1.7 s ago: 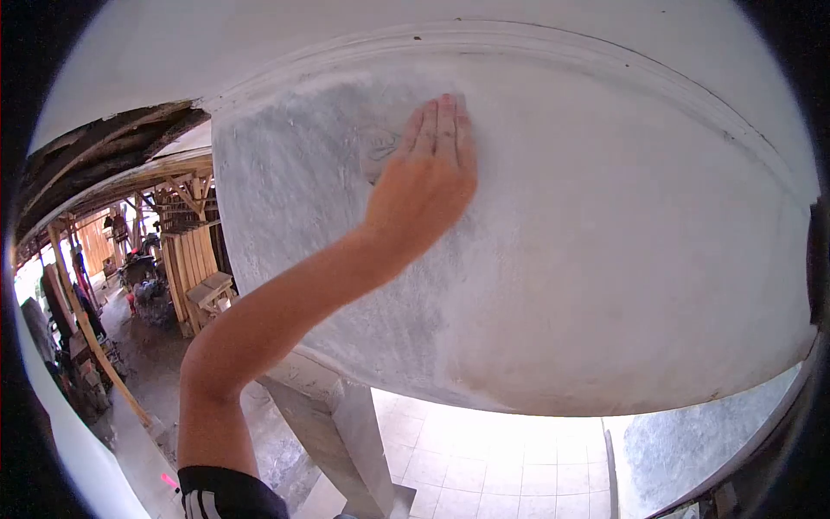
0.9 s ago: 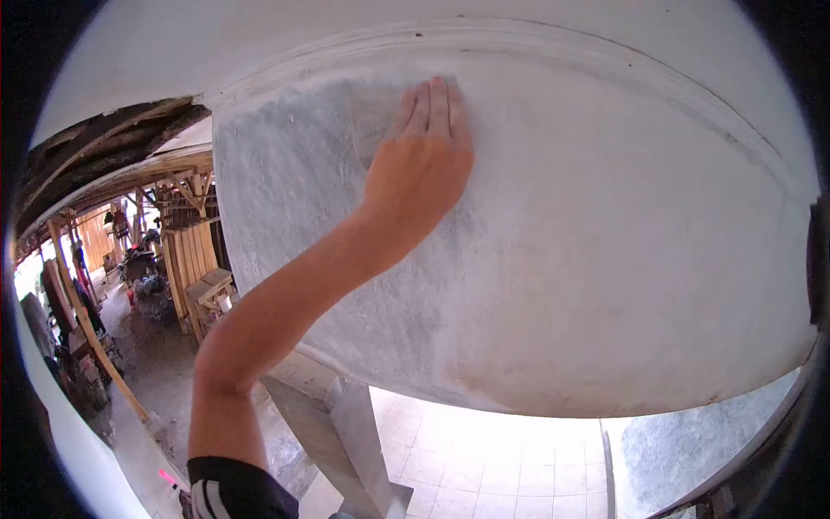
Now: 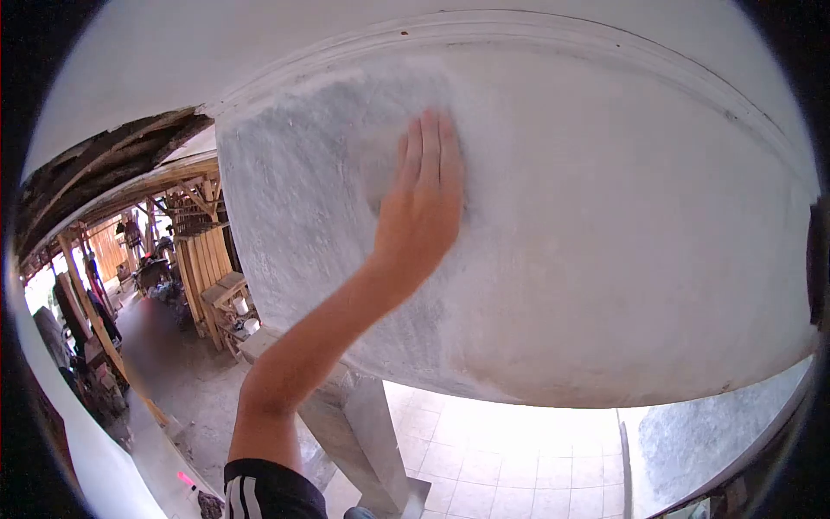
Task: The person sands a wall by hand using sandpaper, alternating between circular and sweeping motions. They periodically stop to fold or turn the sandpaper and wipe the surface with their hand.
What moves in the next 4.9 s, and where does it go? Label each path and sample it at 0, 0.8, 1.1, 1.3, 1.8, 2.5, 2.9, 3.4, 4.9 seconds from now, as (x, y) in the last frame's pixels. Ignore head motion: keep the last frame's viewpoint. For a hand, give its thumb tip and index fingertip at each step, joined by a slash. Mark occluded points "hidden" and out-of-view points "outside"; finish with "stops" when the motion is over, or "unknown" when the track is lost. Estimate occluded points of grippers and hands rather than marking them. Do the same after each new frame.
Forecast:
folded sandpaper sheet: (399, 161) (407, 309) (393, 401) (422, 451) (443, 490) (454, 495) (466, 496) (559, 428) (486, 273)
left hand: (452, 174)/(444, 127) (439, 333)/(437, 296) (401, 420)/(405, 394) (413, 457)/(417, 445) (423, 483)/(433, 487) (435, 498)/(442, 507) (448, 509)/(460, 517) (443, 495)/(453, 500) (415, 491)/(419, 495)
right hand: (444, 518)/(450, 514) outside outside/(457, 518) (458, 495)/(452, 490) (459, 494)/(458, 488) (458, 500)/(463, 485) (449, 503)/(463, 476) (534, 445)/(534, 408) (468, 285)/(457, 239)

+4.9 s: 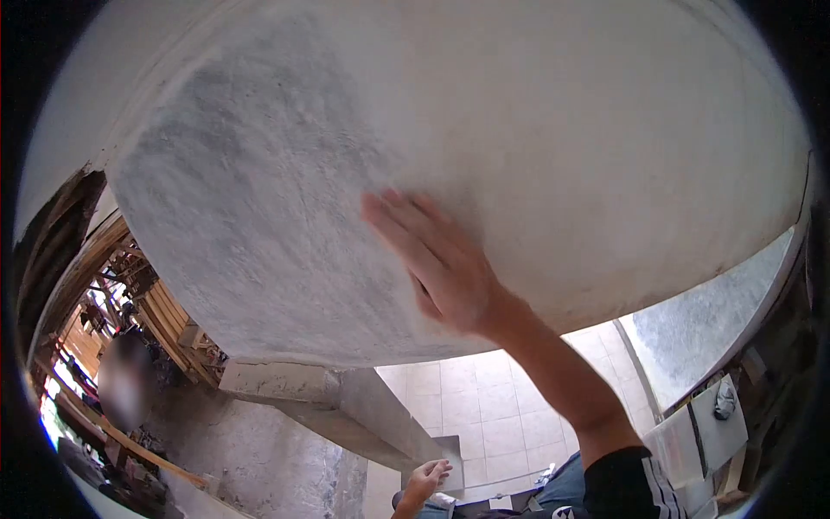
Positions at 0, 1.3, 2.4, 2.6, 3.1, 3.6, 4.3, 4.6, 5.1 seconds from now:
folded sandpaper sheet: (421, 231) (397, 116) (379, 125) (427, 259) (390, 224) (374, 201) (402, 258) (389, 221) (399, 230)
left hand: (443, 462)/(448, 463) (453, 453)/(457, 451) (452, 426)/(457, 419) (443, 421)/(444, 395) (455, 275)/(399, 220) (441, 224)/(419, 171) (450, 263)/(433, 215) (454, 238)/(430, 188) (461, 247)/(438, 201)
right hand: (406, 249)/(372, 203) (377, 162)/(344, 106) (370, 176)/(330, 127) (409, 285)/(374, 262) (416, 320)/(398, 282) (517, 361)/(513, 352) (576, 330)/(548, 317) (588, 328)/(553, 309) (588, 308)/(558, 283)

